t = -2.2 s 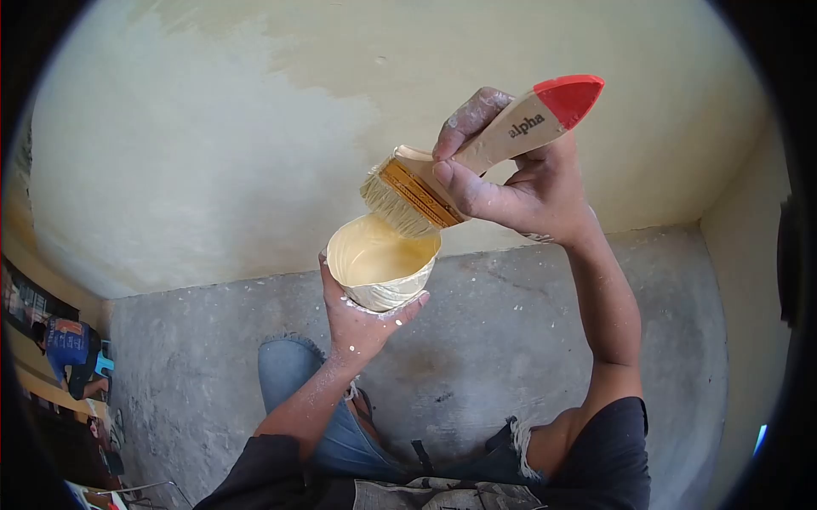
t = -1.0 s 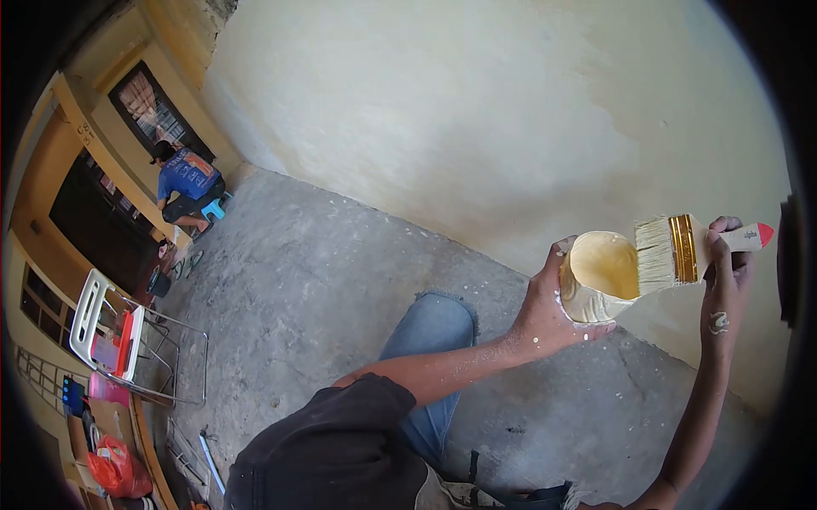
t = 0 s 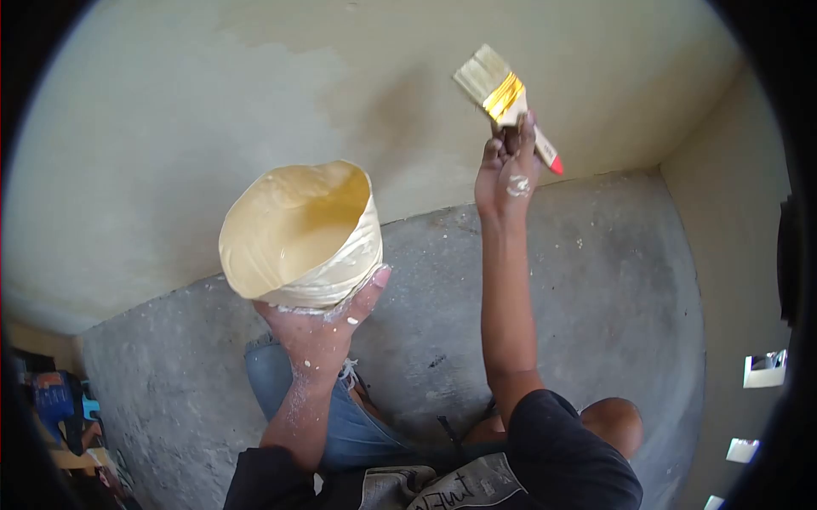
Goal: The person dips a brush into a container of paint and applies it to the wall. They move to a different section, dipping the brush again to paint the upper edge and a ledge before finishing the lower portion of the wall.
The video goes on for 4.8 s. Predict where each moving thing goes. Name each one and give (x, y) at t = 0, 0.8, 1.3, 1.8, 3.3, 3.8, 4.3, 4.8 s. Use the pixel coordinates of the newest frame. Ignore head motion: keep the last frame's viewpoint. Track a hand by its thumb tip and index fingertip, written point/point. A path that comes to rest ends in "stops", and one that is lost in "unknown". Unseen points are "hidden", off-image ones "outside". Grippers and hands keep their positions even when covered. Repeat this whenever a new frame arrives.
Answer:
wooden paintbrush with red tip: (509, 108) (519, 209) (432, 203) (414, 195) (458, 172) (441, 171) (416, 170) (378, 202)
cream paint-covered container: (304, 238) (309, 260) (300, 263) (290, 266) (257, 275) (248, 278) (250, 275) (260, 273)
left hand: (374, 275)/(263, 243) (362, 283)/(273, 249) (349, 284)/(261, 242) (348, 288)/(254, 243) (304, 292)/(223, 260) (297, 295)/(216, 265) (299, 293)/(215, 263) (310, 290)/(226, 257)
right hand: (530, 118)/(522, 109) (523, 213)/(527, 214) (431, 215)/(434, 209) (413, 213)/(408, 205) (453, 183)/(456, 176) (440, 182)/(441, 176) (415, 183)/(417, 177) (379, 220)/(377, 216)

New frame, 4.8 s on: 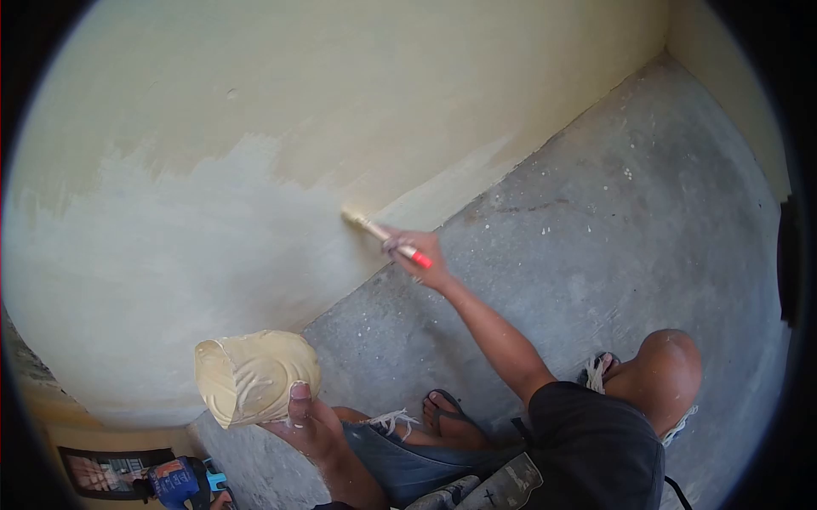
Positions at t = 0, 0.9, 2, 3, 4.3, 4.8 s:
wooden paintbrush with red tip: (382, 235) (548, 132) (398, 237) (347, 235) (326, 228) (387, 169)
left hand: (298, 384)/(232, 368) (305, 386)/(235, 364) (319, 381)/(237, 361) (297, 380)/(232, 364) (282, 378)/(227, 365) (269, 379)/(221, 367)
right hand: (391, 252)/(386, 249) (542, 140)/(542, 136) (412, 252)/(406, 251) (357, 255)/(349, 255) (339, 243)/(335, 245) (379, 191)/(376, 191)

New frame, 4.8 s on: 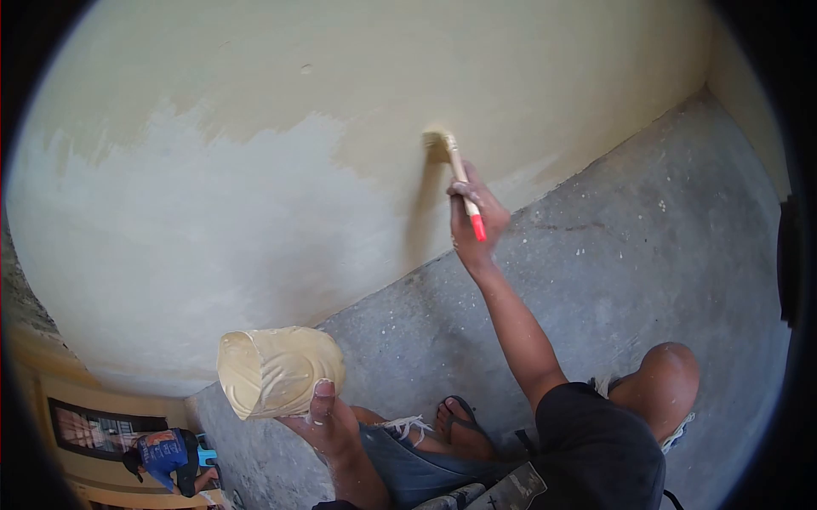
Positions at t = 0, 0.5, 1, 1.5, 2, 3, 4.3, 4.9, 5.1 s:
wooden paintbrush with red tip: (457, 168) (431, 175) (417, 193) (445, 166) (638, 85) (619, 388) (528, 236) (299, 48) outside
cream paint-covered container: (281, 371) (285, 370) (285, 367) (300, 363) (317, 364) hidden (320, 356) (365, 327) (358, 338)
left hand: (314, 382)/(251, 361) (323, 383)/(257, 362) (324, 381)/(257, 357) (345, 377)/(274, 346) (362, 381)/(291, 348) unknown
right hand: (444, 190)/(443, 189) (434, 192)/(432, 186) (424, 210)/(423, 212) (449, 192)/(440, 189) (631, 89)/(633, 88) (612, 432)/(626, 360) (514, 255)/(525, 218) outside outside

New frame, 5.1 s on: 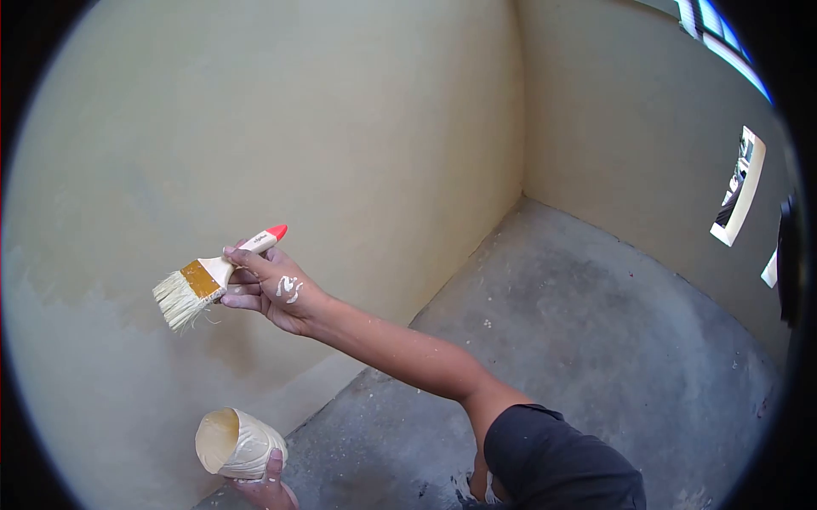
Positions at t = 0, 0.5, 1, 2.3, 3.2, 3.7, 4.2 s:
wooden paintbrush with red tip: (217, 270) (218, 286) (242, 330) (268, 419) (252, 405) (276, 357) (278, 353)
cream paint-covered container: (240, 445) (243, 424) (297, 424) (310, 443) (298, 433) (278, 428) (260, 433)
left hand: (277, 453)/(223, 440) (282, 436)/(222, 422) (337, 436)/(272, 418) (350, 447)/(281, 425) (332, 440)/(268, 421) (313, 441)/(243, 422) (297, 447)/(225, 430)
right hand: (229, 247)/(234, 257) (216, 275)/(222, 261) (237, 302)/(236, 258) (285, 429)/(258, 419) (260, 412)/(237, 397) (269, 331)/(271, 314) (280, 315)/(276, 297)

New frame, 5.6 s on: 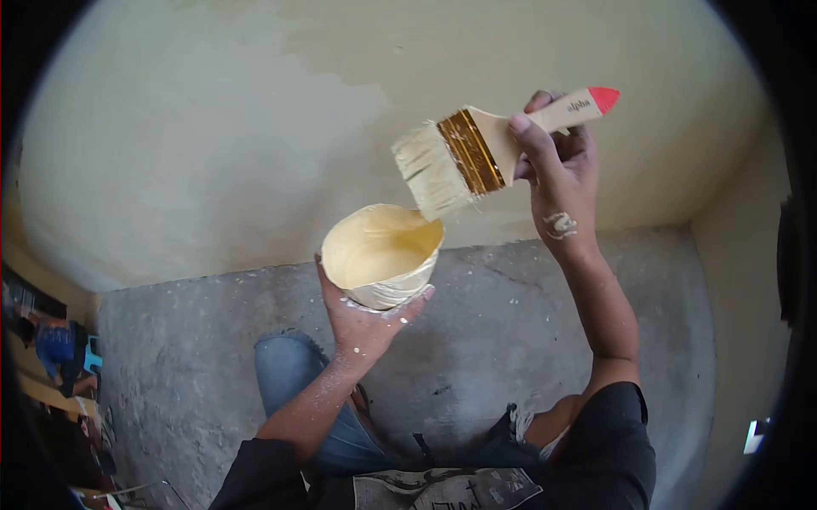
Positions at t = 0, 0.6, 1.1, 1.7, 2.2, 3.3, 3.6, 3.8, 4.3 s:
wooden paintbrush with red tip: (494, 143) (525, 142) (502, 248) (503, 245) (550, 241) (453, 253) (508, 239) (539, 240) (484, 232)
cream paint-covered container: (382, 256) (358, 257) (293, 272) (335, 271) (323, 272) (331, 271) (319, 269) stops
left hand: (425, 292)/(352, 245) (411, 294)/(332, 247) (338, 303)/(268, 267) (373, 296)/(303, 257) (358, 297)/(291, 257) (373, 299)/(304, 250) (361, 300)/(292, 254) (354, 299)/(288, 257) (359, 293)/(288, 252)
right hand: (514, 118)/(526, 105) (545, 134)/(540, 139) (510, 254)/(514, 256) (496, 249)/(500, 248) (548, 246)/(550, 244) (448, 267)/(447, 261) (505, 249)/(507, 247) (531, 248)/(533, 245) (483, 244)/(483, 241)

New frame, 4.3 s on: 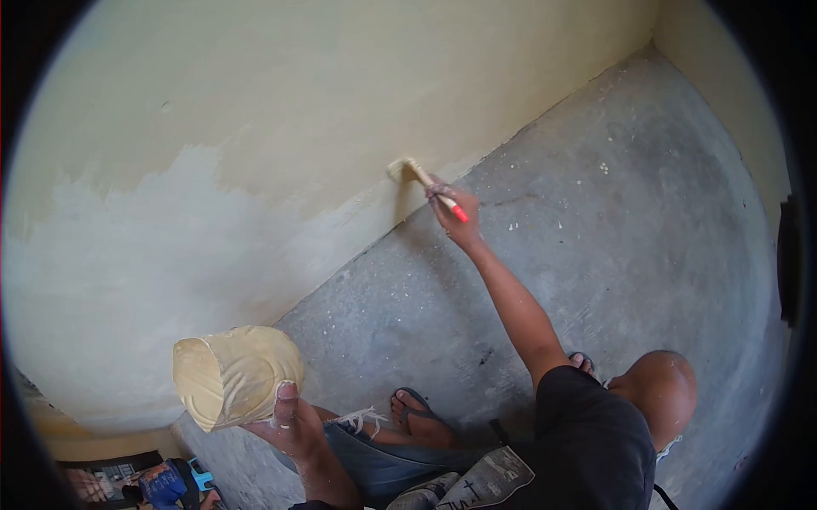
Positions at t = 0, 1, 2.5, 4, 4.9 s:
wooden paintbrush with red tip: (426, 182) (362, 239) (425, 219) (351, 258) (211, 70)
cream paint-covered container: (237, 376) (223, 388) (247, 356) (221, 403) (231, 373)
left hand: (280, 382)/(211, 371) (258, 392)/(201, 377) (286, 367)/(227, 336) (266, 414)/(202, 403) (292, 414)/(212, 358)
right hand: (434, 195)/(431, 193) (365, 257)/(360, 253) (436, 223)/(433, 220) (358, 268)/(356, 265) (212, 42)/(229, 47)

